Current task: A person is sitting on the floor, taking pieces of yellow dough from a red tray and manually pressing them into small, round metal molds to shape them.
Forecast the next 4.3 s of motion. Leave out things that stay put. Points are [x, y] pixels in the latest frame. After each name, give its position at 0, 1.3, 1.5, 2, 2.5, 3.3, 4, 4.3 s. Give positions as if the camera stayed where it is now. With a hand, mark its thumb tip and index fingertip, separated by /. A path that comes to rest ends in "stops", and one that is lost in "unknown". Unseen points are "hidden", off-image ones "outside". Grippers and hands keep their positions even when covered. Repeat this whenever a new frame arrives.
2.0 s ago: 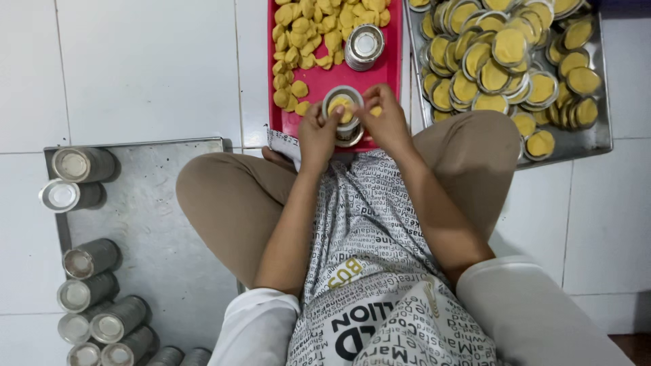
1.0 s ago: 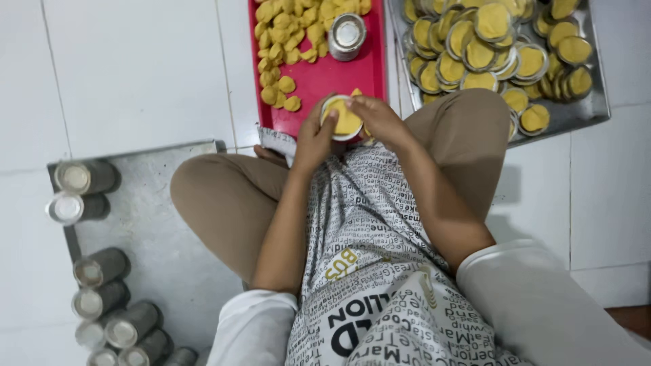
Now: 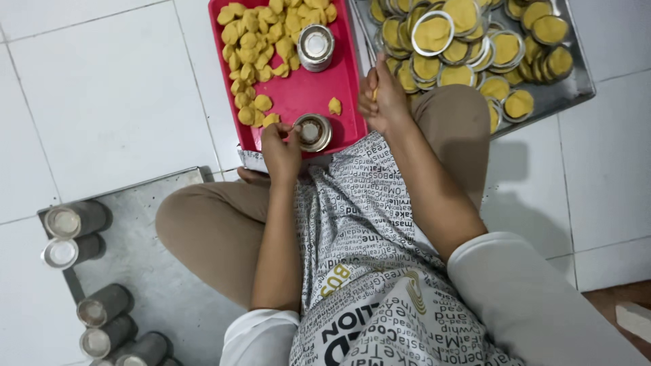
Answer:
round metal mold: [312, 132] [313, 118] [310, 117] [313, 119] [313, 127] [320, 125] [422, 21] [394, 30]
left hand: [295, 127]/[289, 129] [308, 114]/[304, 101] [312, 114]/[290, 97] [300, 120]/[292, 103] [296, 121]/[291, 119] [311, 131]/[303, 129] [305, 118]/[300, 107] [305, 115]/[302, 103]
right hand: [383, 53]/[374, 86] [316, 102]/[311, 107] [315, 106]/[308, 114] [320, 100]/[310, 111] [315, 120]/[315, 127] [315, 118]/[317, 113] [437, 16]/[448, 13] [419, 57]/[421, 29]

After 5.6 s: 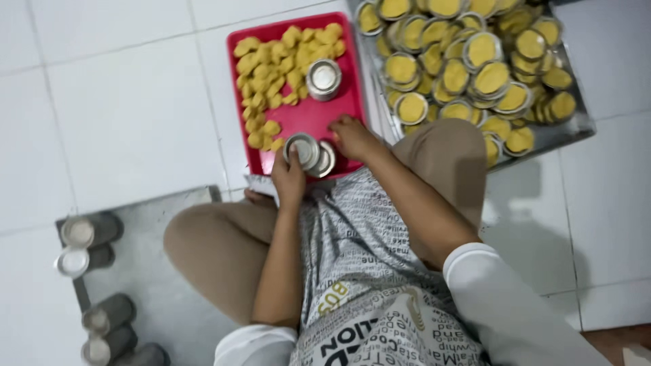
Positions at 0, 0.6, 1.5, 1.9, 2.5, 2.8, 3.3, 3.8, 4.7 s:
round metal mold: [301, 151] [203, 134] [199, 124] [205, 126] [206, 129] [204, 127] [209, 129] [218, 130] [318, 157]
handful of yellow dough pieces: [262, 133] [262, 133] [266, 137] [267, 143] [275, 150] [279, 137] [287, 113] [336, 126] [336, 126]
left hand: [292, 146]/[292, 144] [189, 138]/[195, 132] [185, 129]/[197, 123] [192, 130]/[203, 125] [193, 132]/[203, 127] [194, 130]/[205, 125] [201, 133]/[209, 131] [207, 135]/[215, 131] [311, 150]/[307, 149]
right hand: [335, 138]/[328, 129] [288, 126]/[281, 117] [254, 132]/[263, 119] [249, 147]/[254, 121] [253, 149]/[252, 120] [281, 157]/[273, 154] [292, 127]/[281, 100] [291, 158]/[293, 160] [346, 154]/[338, 145]

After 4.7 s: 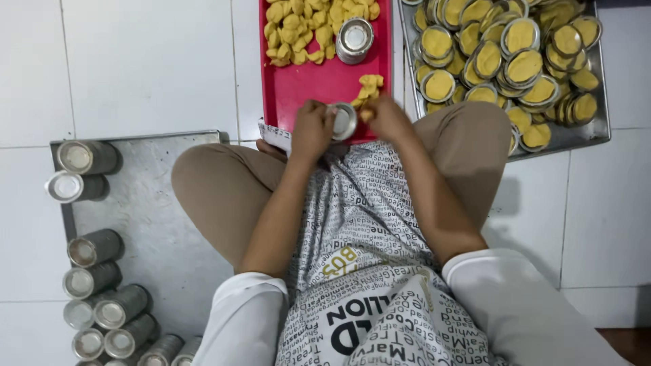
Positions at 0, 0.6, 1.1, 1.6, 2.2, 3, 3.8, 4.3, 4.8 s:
round metal mold: [340, 121] [329, 112] [329, 106] [329, 102] [330, 103] [331, 113] [334, 109] [334, 117] [339, 118]
yellow dough piece: hidden hidden hidden hidden [378, 100] hidden [363, 107] [338, 114] [342, 117]
left hand: [335, 113]/[330, 111] [318, 103]/[319, 105] [319, 98]/[319, 99] [318, 96]/[321, 98] [320, 97]/[317, 117] [316, 101]/[325, 110] [337, 104]/[337, 103] [329, 106]/[332, 103] [332, 109]/[332, 100]
right hand: [370, 122]/[362, 113] [392, 88]/[385, 78] [375, 77]/[373, 66] [367, 74]/[367, 68] [408, 64]/[409, 79] [380, 103]/[375, 84] [335, 108]/[355, 90] [340, 114]/[336, 104] [345, 99]/[340, 109]

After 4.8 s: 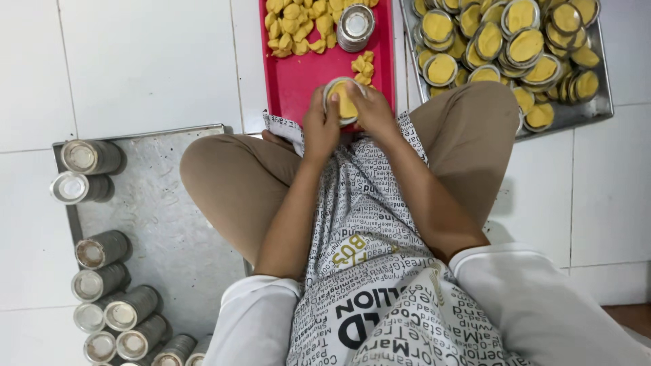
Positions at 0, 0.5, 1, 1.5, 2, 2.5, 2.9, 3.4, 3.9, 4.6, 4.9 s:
round metal mold: [344, 101] [349, 105] [410, 46] [454, 40] [454, 40] [454, 40] [454, 40] [454, 40] hidden hidden hidden
round metal mold: [341, 113] [341, 113] [341, 113] [335, 108] [332, 92] [340, 89] [346, 91] [393, 48] [480, 22] stops
yellow dough piece: hidden hidden hidden [352, 86] [355, 76] [339, 93] [345, 101] hidden hidden hidden hidden
left hand: [336, 93]/[335, 84] [340, 95]/[347, 87] [352, 95]/[352, 83] [319, 106]/[321, 96] [318, 93]/[313, 97] [337, 88]/[333, 80] [338, 83]/[337, 73] [335, 86]/[340, 76] [328, 104]/[334, 90] [318, 102]/[317, 95] [328, 101]/[321, 100]
right hand: [348, 82]/[342, 94] [349, 84]/[343, 97] [420, 41]/[411, 49] [374, 79]/[376, 70] [350, 86]/[361, 74] [339, 91]/[338, 95] [341, 84]/[338, 89] [392, 50]/[388, 57] [397, 56]/[395, 56] [349, 86]/[365, 75] [369, 66]/[371, 62]

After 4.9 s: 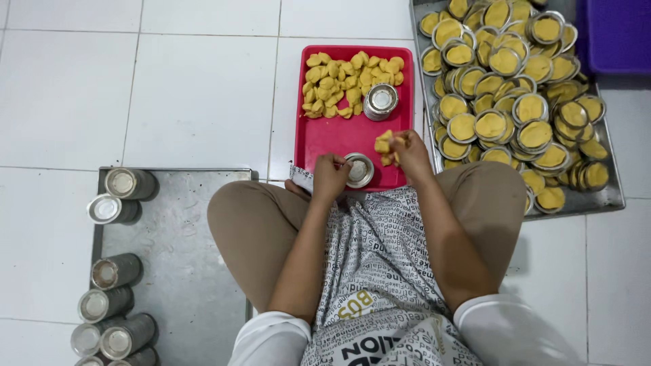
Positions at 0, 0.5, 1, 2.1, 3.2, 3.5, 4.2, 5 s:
round metal mold: [357, 170] [364, 157] [363, 155] [502, 114] [509, 115] stops
round metal mold: hidden hidden hidden [362, 173] [355, 162] [362, 150] [371, 153] [466, 127]
yellow dough piece: [384, 142] [364, 158] [362, 154] hidden hidden hidden hidden hidden
yellow dough piece: hidden hidden hidden hidden [393, 142] [360, 147] [370, 154] hidden
left hand: [351, 165]/[345, 164] [358, 153]/[351, 154] [372, 155]/[357, 146] [357, 155]/[357, 149] [345, 154]/[340, 157] [360, 148]/[352, 143] [363, 145]/[366, 137] [350, 163]/[357, 150]
right hand: [391, 140]/[393, 137] [361, 165]/[366, 141] [368, 157]/[361, 153] [486, 115]/[482, 118] [393, 142]/[393, 130] [366, 157]/[367, 145] [373, 140]/[368, 149] [469, 115]/[469, 118]

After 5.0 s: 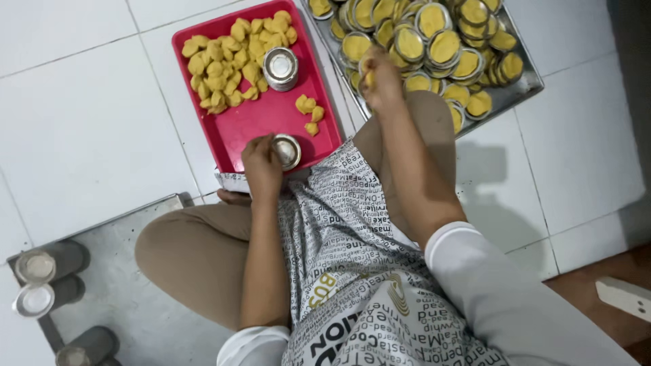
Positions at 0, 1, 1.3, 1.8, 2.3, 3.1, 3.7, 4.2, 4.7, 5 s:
round metal mold: [285, 151] [274, 131] [266, 132] [275, 134] [286, 131] [416, 30] [416, 30] [416, 30] [416, 30] hidden
round metal mold: hidden [284, 155] [284, 155] hidden hidden [281, 150] [277, 141] [281, 131] [317, 98] [382, 36]
yellow dough piece: hidden hidden hidden hidden hidden [305, 115] [280, 140] [279, 131] hidden hidden
left hand: [270, 149]/[272, 133] [262, 132]/[266, 136] [266, 131]/[262, 130] [283, 132]/[268, 122] [288, 136]/[269, 116] [265, 148]/[259, 145] [276, 132]/[276, 130] [285, 139]/[272, 115] [280, 136]/[287, 122] [268, 141]/[271, 131]
right hand: [370, 51]/[372, 55] [289, 126]/[283, 112] [285, 129]/[289, 112] [277, 122]/[278, 138] [296, 109]/[294, 129] [302, 119]/[303, 102] [286, 125]/[280, 136] [285, 125]/[283, 129] [325, 87]/[322, 98] [372, 41]/[375, 47]

